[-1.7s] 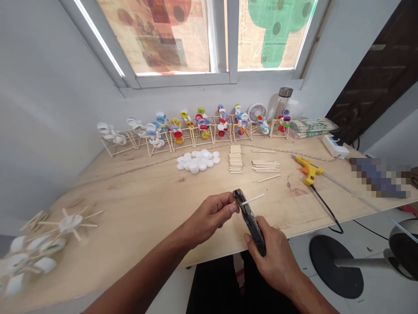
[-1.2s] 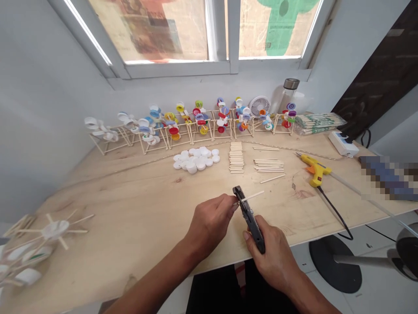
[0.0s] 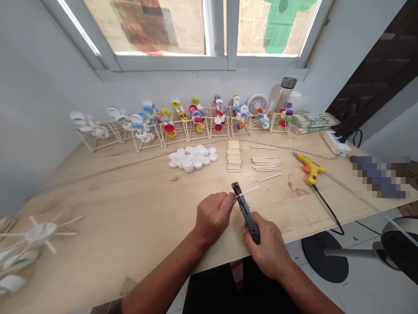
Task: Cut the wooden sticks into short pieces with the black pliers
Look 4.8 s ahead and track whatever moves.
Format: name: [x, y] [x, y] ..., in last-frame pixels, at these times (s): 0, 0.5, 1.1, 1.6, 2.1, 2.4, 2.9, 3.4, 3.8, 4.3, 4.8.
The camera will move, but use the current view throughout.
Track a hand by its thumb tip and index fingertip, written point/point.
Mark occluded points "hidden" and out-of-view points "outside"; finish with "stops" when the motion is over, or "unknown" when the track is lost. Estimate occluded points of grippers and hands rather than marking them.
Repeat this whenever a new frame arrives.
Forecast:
black pliers: [246, 211] [244, 210] [244, 215] [244, 224] [245, 227] [244, 226] [242, 222] [242, 219] [242, 217] stops
thin wooden stick: [246, 193] [243, 190] [243, 196] [244, 202] [243, 207] [243, 209] [242, 204] [242, 199] [240, 196] [238, 192] [236, 192]
left hand: [232, 201]/[233, 200] [229, 199]/[232, 198] [229, 204]/[229, 202] [229, 217]/[232, 217] [228, 221]/[229, 228] [230, 219]/[233, 226] [230, 212]/[231, 221] [230, 208]/[231, 215] [229, 204]/[229, 213] [229, 200]/[226, 209] [226, 199]/[224, 207]
right hand: [247, 230]/[248, 232] [245, 228]/[245, 229] [242, 242]/[238, 236] [248, 248]/[245, 241] [251, 248]/[247, 236] [252, 248]/[247, 235] [245, 241]/[245, 235] [244, 238]/[244, 233] [244, 233]/[245, 232] stops

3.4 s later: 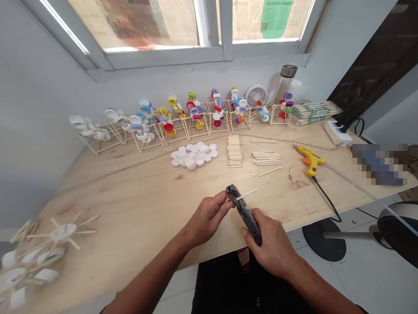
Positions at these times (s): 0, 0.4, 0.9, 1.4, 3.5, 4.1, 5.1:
black pliers: [244, 213] [244, 211] [242, 207] [242, 209] hidden [241, 211] [241, 223]
thin wooden stick: [243, 195] [242, 192] [239, 188] [238, 188] [234, 191] [238, 194] [235, 205]
left hand: [232, 205]/[234, 210] [231, 201]/[232, 208] [231, 196]/[229, 204] [228, 195]/[227, 203] [220, 197]/[225, 203] [222, 184]/[220, 190] [242, 200]/[238, 198]

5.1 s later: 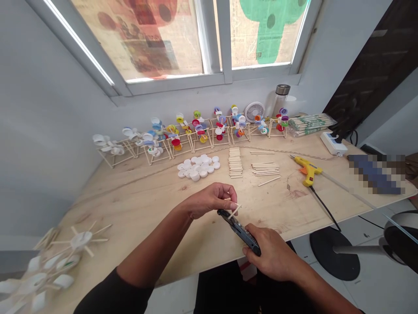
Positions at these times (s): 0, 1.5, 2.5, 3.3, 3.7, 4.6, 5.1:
black pliers: [240, 231] [258, 225] [260, 217] [261, 216] [268, 219] [283, 208] [283, 213]
thin wooden stick: [233, 213] [253, 208] [234, 161] [237, 162] hidden hidden hidden
thin wooden stick: [269, 181] [269, 181] [269, 181] [269, 181] [270, 181] [258, 209] [259, 215]
left hand: [239, 208]/[236, 206] [250, 211]/[250, 213] [233, 162]/[231, 164] [236, 163]/[236, 164] [262, 184]/[262, 182] [256, 217]/[258, 216] [240, 189]/[237, 188]
right hand: [249, 250]/[249, 247] [263, 247]/[260, 241] [260, 240]/[254, 231] [260, 237]/[254, 230] [264, 241]/[259, 231] [271, 217]/[265, 219] [273, 221]/[268, 209]

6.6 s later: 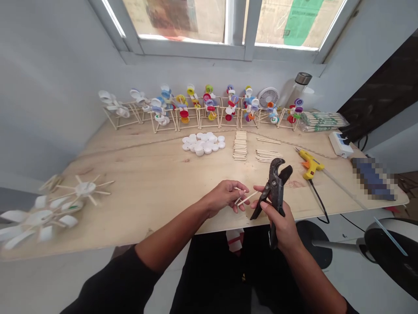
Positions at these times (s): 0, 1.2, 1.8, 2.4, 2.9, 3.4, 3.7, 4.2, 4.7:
black pliers: [274, 194] [272, 194] [272, 194] [272, 195] [273, 195] [273, 202] [259, 202] [253, 204] [250, 202]
thin wooden stick: [248, 198] [247, 200] [247, 201] [247, 200] [248, 200] [238, 182] [235, 179] [251, 186] [253, 187]
short wooden stick piece: [239, 189] [242, 200] [242, 203] [242, 204] [242, 204] [230, 187] hidden hidden hidden
left hand: [251, 194]/[249, 195] [255, 200]/[251, 204] [255, 201]/[252, 208] [256, 200]/[253, 207] [255, 201]/[251, 208] [240, 187]/[238, 192] [236, 184]/[235, 191] [239, 192]/[239, 203] [236, 191]/[236, 203]
right hand: [262, 203]/[256, 198] [261, 204]/[256, 190] [261, 203]/[257, 189] [261, 204]/[258, 189] [261, 204]/[258, 189] [262, 209]/[258, 202] [252, 219]/[249, 213] [251, 221]/[247, 208] [251, 218]/[248, 206]

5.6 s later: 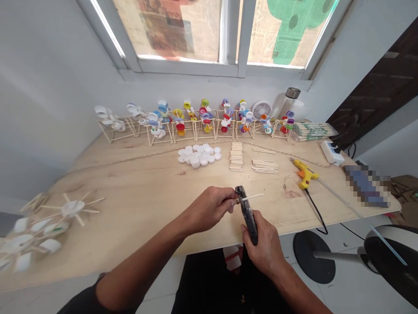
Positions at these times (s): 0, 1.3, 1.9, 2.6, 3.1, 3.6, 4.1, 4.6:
black pliers: [247, 214] [244, 201] [246, 202] [246, 206] [247, 214] [248, 220] [247, 225] [248, 225]
thin wooden stick: [250, 197] [243, 184] [242, 188] [245, 191] [249, 195] [251, 201] [251, 206] [253, 209]
left hand: [234, 202]/[233, 213] [231, 189]/[235, 193] [237, 193]/[232, 193] [232, 196]/[233, 194] [235, 202]/[233, 202] [236, 208]/[231, 213] [233, 213]/[230, 223] [235, 217]/[236, 223]
right hand: [247, 229]/[245, 222] [241, 216]/[243, 216] [242, 218]/[243, 218] [241, 226]/[240, 222] [244, 234]/[243, 228] [245, 238]/[245, 233] [248, 241]/[245, 228] [247, 242]/[245, 230]

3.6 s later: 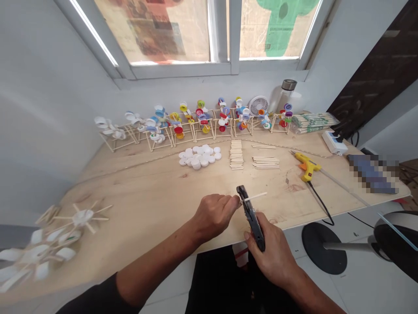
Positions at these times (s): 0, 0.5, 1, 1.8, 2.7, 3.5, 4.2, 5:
black pliers: [251, 216] [250, 221] [251, 221] [246, 211] [241, 200] [244, 208] [247, 213] [250, 218]
thin wooden stick: [252, 197] [252, 202] [254, 205] [247, 193] [241, 184] [243, 191] [246, 196] [249, 201]
left hand: [238, 205]/[234, 210] [235, 210]/[232, 220] [237, 215]/[238, 220] [234, 203]/[234, 206] [231, 190]/[231, 194] [233, 198]/[230, 203] [235, 206]/[235, 210] [239, 209]/[238, 218]
right hand: [249, 234]/[249, 229] [252, 237]/[248, 224] [252, 238]/[248, 227] [247, 227]/[246, 223] [242, 214]/[243, 214] [244, 226]/[243, 221] [250, 231]/[247, 219] [253, 238]/[249, 218]

